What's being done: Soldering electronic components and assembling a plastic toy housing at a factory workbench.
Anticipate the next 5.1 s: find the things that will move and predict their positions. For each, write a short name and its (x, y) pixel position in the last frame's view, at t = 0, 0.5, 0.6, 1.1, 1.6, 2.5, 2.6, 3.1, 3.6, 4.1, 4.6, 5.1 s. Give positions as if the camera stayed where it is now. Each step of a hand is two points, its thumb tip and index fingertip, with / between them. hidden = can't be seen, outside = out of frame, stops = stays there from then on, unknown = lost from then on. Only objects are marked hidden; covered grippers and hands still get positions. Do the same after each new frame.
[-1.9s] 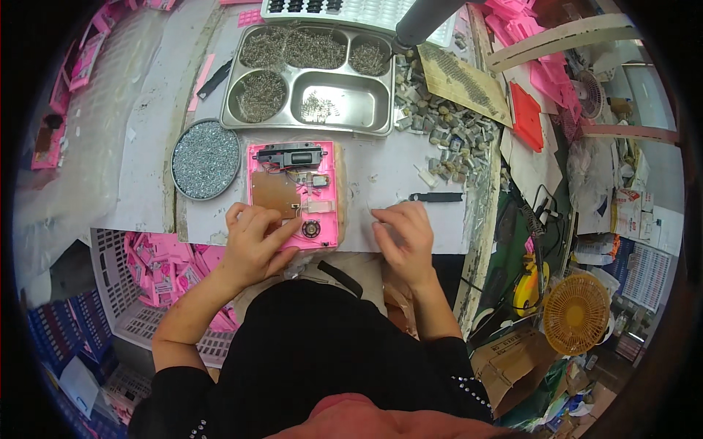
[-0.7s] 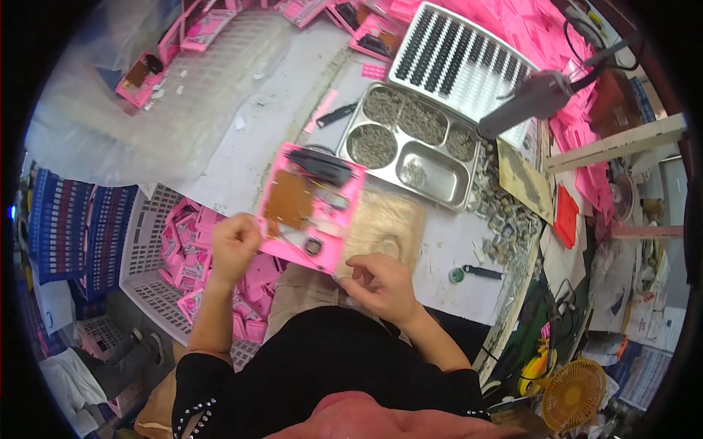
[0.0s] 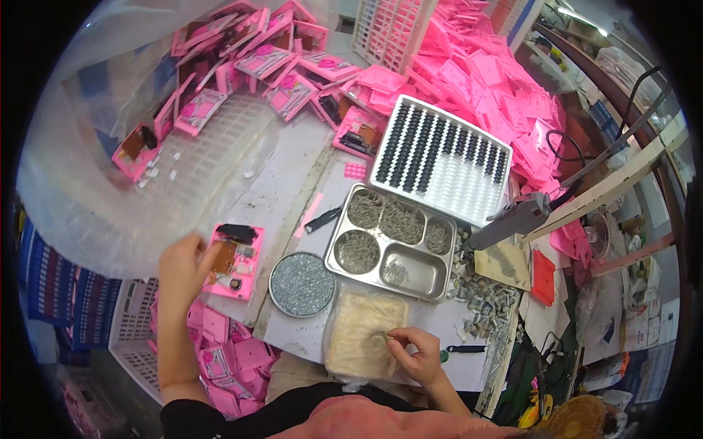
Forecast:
pink toy housing with circuit board: (360, 133) (349, 126) (343, 125) (301, 117) (408, 334) (366, 342) stops
left hand: (213, 248)/(201, 256) (348, 119)/(339, 126) (343, 118)/(335, 122) (267, 137)/(272, 101) (361, 300)/(422, 232) (308, 210)/(308, 205) (322, 199)/(325, 193) (356, 209)/(358, 201) (249, 219)/(243, 215) (352, 259)/(356, 250) (402, 302)/(379, 316) (390, 326)/(392, 307)
right hand: (387, 344)/(390, 334) (406, 348)/(407, 342) (405, 352)/(407, 347) (393, 358)/(396, 353) (418, 310)/(408, 262) (392, 342)/(405, 350) (391, 345)/(404, 352) (392, 348)/(403, 352) (393, 349)/(404, 355) (404, 334)/(407, 339) (398, 308)/(402, 309) (407, 348)/(410, 334)

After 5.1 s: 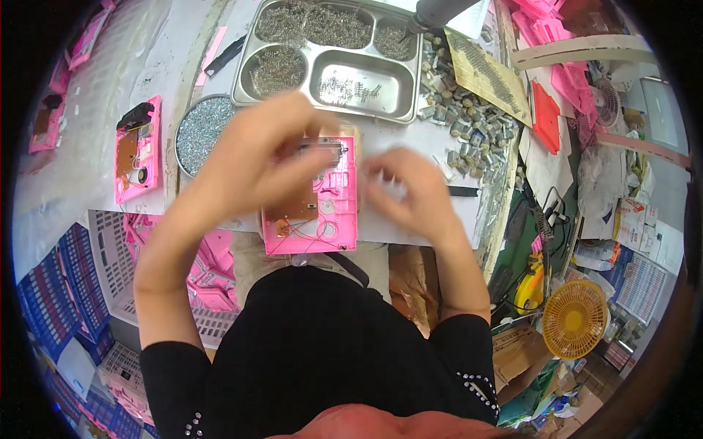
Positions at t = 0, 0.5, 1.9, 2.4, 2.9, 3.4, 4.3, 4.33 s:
left hand: (325, 161)/(325, 132) outside (299, 253)/(289, 251) (270, 266)/(263, 266) (284, 279)/(277, 281) (245, 262)/(240, 268) (270, 242)/(271, 233) (270, 242)/(273, 232)
right hand: (368, 192)/(369, 172) (347, 204)/(341, 191) (340, 225)/(340, 217) (309, 234)/(301, 215) (279, 238)/(274, 223) (288, 236)/(284, 224) (339, 236)/(336, 223) (338, 236)/(335, 224)

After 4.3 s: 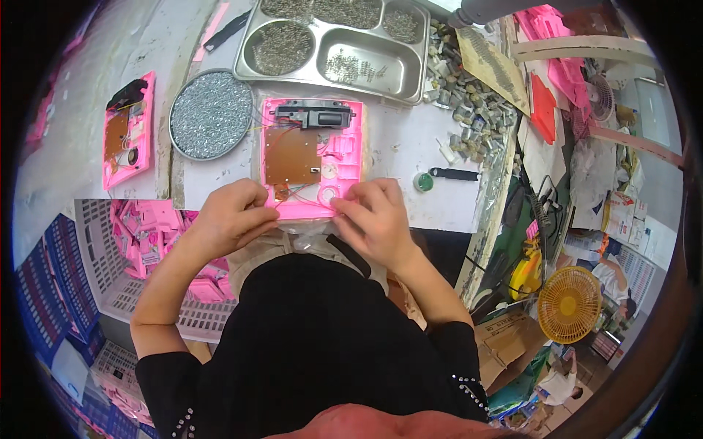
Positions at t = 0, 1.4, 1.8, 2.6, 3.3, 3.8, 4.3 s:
left hand: (271, 223)/(275, 213) (265, 229)/(291, 200) (266, 223)/(295, 191) (260, 228)/(291, 195) (365, 71)/(353, 67) (401, 75)/(403, 66) (374, 57)/(361, 73)
right hand: (342, 218)/(340, 204) outside (334, 200)/(337, 193) (462, 145)/(467, 141) (435, 151)/(439, 144) (415, 79)/(414, 90) (383, 74)/(389, 68)

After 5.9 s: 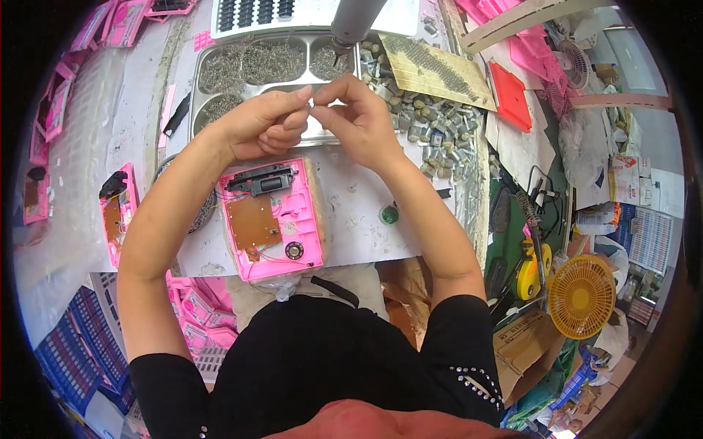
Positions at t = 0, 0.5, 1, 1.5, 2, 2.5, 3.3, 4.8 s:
white plastic plunger: hidden hidden hidden (321, 250) (349, 253) (361, 241) (365, 233) (303, 227)
left hand: (310, 83)/(274, 124) (318, 120)/(287, 149) (233, 179)/(243, 180) (280, 259)/(295, 254) (294, 246)/(296, 233) (294, 236)/(299, 226) (298, 227)/(296, 217) (274, 252)/(287, 237)
right hand: (313, 112)/(317, 103) (310, 109)/(313, 122) (397, 178)/(402, 166) (322, 260)/(315, 240) (354, 268)/(340, 245) (363, 256)/(354, 231) (365, 248)/(362, 223) (396, 183)/(398, 163)

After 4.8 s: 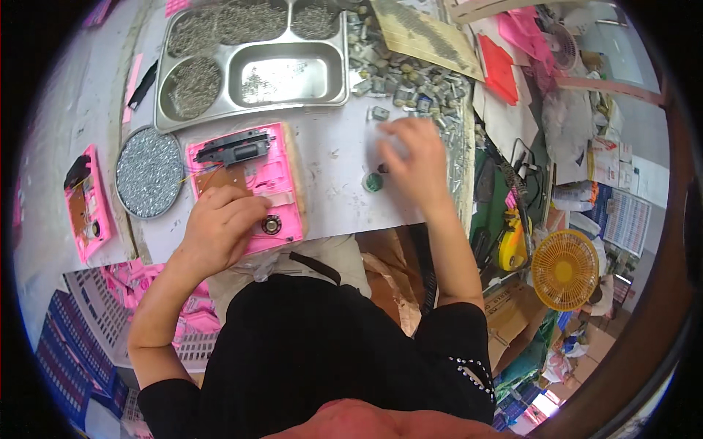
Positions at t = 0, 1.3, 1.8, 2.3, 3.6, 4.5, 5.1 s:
small silver motor: (379, 113) (438, 166) (437, 166) (382, 179) (310, 220) (282, 229) (328, 194)
left hand: (249, 228)/(263, 211) (405, 24)/(404, 23) (415, 23)/(411, 18) (335, 150)/(335, 141) (295, 238)/(287, 206) (267, 240)/(261, 231) (268, 198)/(268, 185)
right hand: (379, 149)/(381, 128) (415, 178)/(432, 150) (416, 177)/(435, 149) (378, 193)/(377, 169) (307, 237)/(301, 203) (297, 239)/(283, 226) (328, 201)/(328, 184)

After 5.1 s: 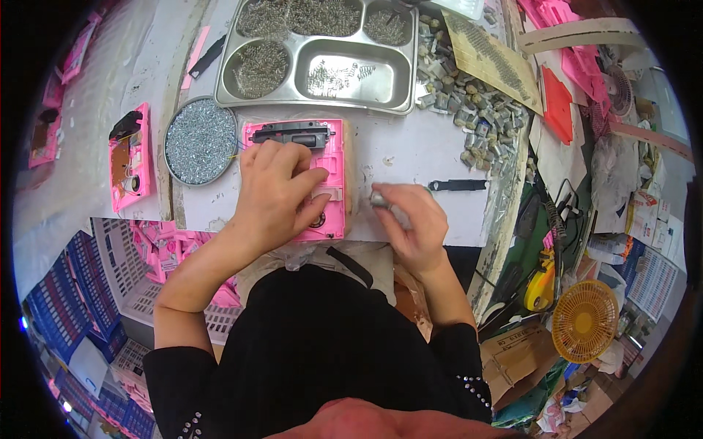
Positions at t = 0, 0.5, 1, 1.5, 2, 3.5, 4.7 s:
small silver motor: (379, 199) (331, 166) (332, 165) (329, 165) hidden hidden hidden
left hand: (318, 190)/(321, 178) (296, 205)/(299, 197) (307, 209)/(309, 198) (247, 167)/(245, 150) (247, 183)/(247, 170) (256, 178)/(250, 173) (275, 169)/(271, 159)
right hand: (377, 206)/(381, 189) (334, 177)/(336, 155) (339, 175)/(336, 156) (346, 163)/(348, 145) (287, 170)/(283, 164) (308, 166)/(305, 159) (293, 162)/(292, 153)

